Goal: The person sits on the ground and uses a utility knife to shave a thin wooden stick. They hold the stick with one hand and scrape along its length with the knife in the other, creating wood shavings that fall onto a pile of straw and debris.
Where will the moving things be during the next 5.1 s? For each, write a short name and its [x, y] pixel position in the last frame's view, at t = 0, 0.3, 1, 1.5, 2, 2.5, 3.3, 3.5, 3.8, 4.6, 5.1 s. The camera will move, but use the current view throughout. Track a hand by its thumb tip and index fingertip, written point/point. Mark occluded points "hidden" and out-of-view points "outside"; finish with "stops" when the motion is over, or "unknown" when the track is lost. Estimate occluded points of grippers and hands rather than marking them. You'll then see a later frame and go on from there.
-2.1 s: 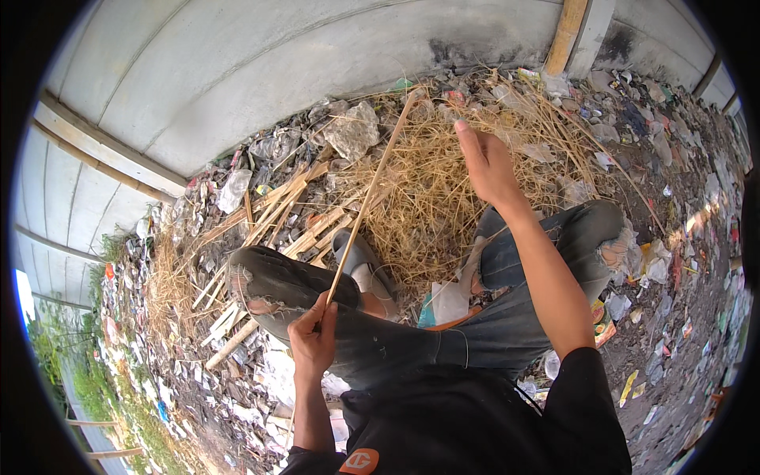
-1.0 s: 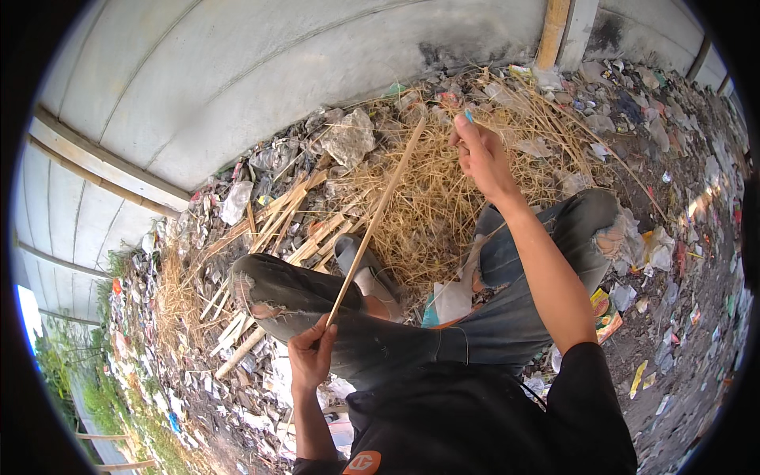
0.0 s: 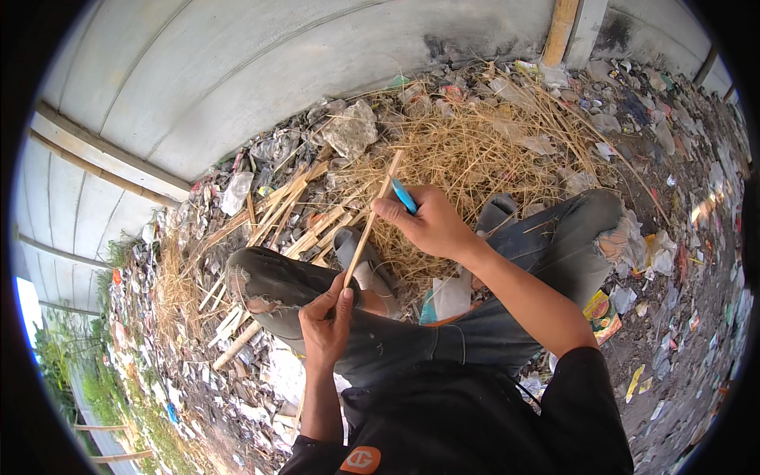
thin wooden stick: [359, 249] [347, 242] [343, 244] [352, 245] [362, 256] [364, 249] [356, 244] [357, 247] [352, 241] [357, 246] [365, 246]
blue utility knife: [406, 199] [363, 264] [406, 191] [373, 245] [453, 113] [424, 178] [377, 249] [401, 197] [371, 250] [408, 178] [414, 192]
left hand: [348, 290]/[342, 274] [342, 276]/[332, 260] [339, 283]/[328, 264] [347, 278]/[338, 259] [348, 297]/[339, 278] [358, 286]/[351, 268] [350, 280]/[343, 261] [349, 283]/[342, 264] [345, 278]/[339, 258] [349, 290]/[341, 273] [356, 286]/[348, 268]
right hand: [377, 207]/[384, 213] [350, 277]/[382, 265] [391, 196]/[420, 209] [364, 256]/[393, 244] [435, 126]/[444, 157] [390, 180]/[393, 200] [366, 254]/[400, 250] [380, 213]/[413, 219] [359, 258]/[392, 246] [375, 185]/[379, 203] [380, 199]/[388, 216]

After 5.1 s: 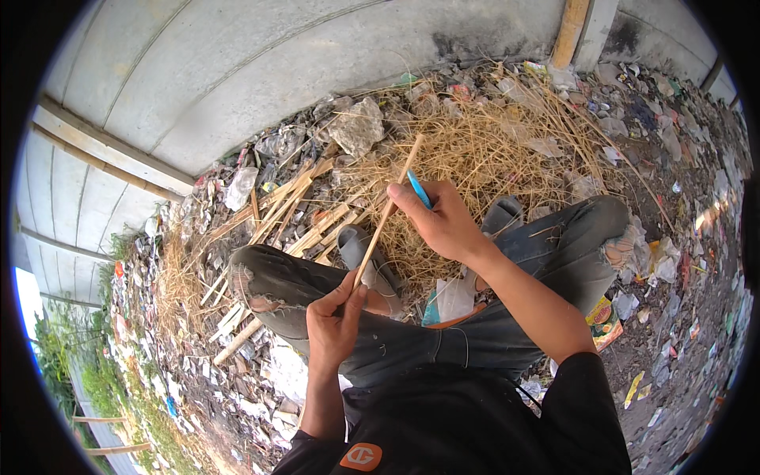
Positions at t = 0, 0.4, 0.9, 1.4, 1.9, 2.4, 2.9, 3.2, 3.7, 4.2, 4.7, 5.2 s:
thin wooden stick: [370, 247] [351, 246] [343, 238] [362, 246] [362, 253] [371, 254] [370, 241] [407, 213] [393, 206] [389, 203] [388, 203] [394, 199]
blue utility knife: [422, 194] [385, 215] [372, 230] [398, 214] [403, 206] [471, 130] [392, 233] [477, 160] [470, 128] [446, 158] [441, 133] [406, 181]
left hand: [360, 287]/[352, 268] [347, 284]/[338, 266] [343, 274]/[333, 252] [350, 284]/[340, 262] [356, 289]/[348, 272] [356, 300]/[351, 283] [360, 290]/[374, 288] [353, 312]/[362, 308] [322, 313]/[326, 306] [314, 308]/[311, 293] [324, 304]/[321, 287] [330, 301]/[329, 284]
right hand: [387, 200]/[395, 217] [368, 232]/[402, 233] [367, 223]/[400, 230] [379, 225]/[406, 230] [379, 231]/[411, 229] [446, 135]/[460, 172] [359, 245]/[373, 252] [448, 137]/[443, 153] [467, 136]/[463, 146] [441, 162]/[453, 179] [432, 151]/[445, 172] [418, 174]/[433, 192]

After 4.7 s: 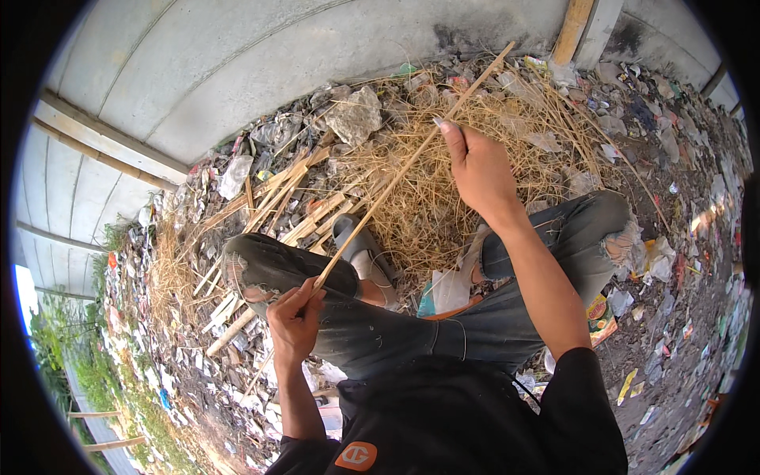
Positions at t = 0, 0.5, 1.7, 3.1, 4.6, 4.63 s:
thin wooden stick: [386, 192] [391, 188] [388, 191] [397, 187] [434, 175] [432, 176]
blue utility knife: [442, 122] [406, 170] [397, 184] hidden [437, 198] [435, 200]
left hand: [320, 295]/[317, 277] [326, 292]/[325, 274] [358, 266]/[355, 252] [370, 276]/[363, 245] [384, 289]/[384, 281] [384, 287]/[383, 276]
right hand: [433, 140]/[445, 162] [418, 163]/[432, 182] [387, 202]/[405, 217] [386, 211]/[408, 241] [406, 194]/[410, 198] [404, 196]/[409, 201]

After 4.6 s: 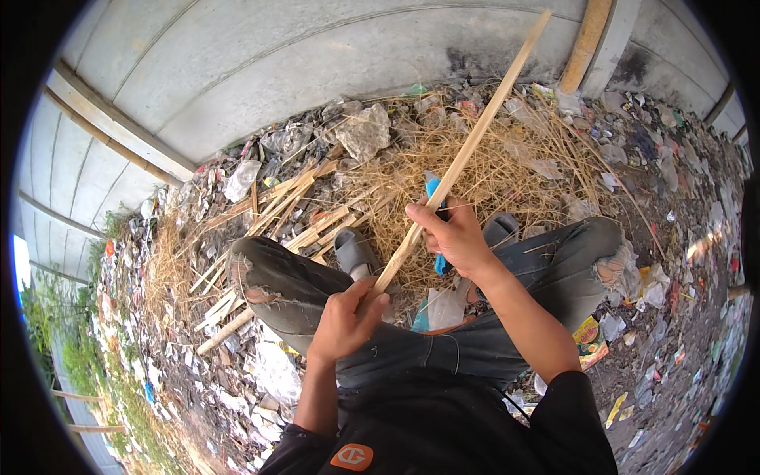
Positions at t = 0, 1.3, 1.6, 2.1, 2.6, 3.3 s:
thin wooden stick: [438, 195] [403, 202] [400, 203] [399, 205] [382, 203] [392, 193]
blue utility knife: [439, 217] [408, 214] [396, 230] [415, 223] [433, 216] [396, 259]
left hand: [384, 297]/[383, 287] [362, 281]/[359, 260] [361, 279]/[357, 258] [359, 276]/[352, 261] [354, 274]/[352, 263] [365, 274]/[371, 252]
right hand: [410, 212]/[415, 216] [406, 210]/[425, 233] [393, 223]/[415, 242] [383, 232]/[409, 253] [414, 230]/[435, 217] [382, 269]/[408, 262]

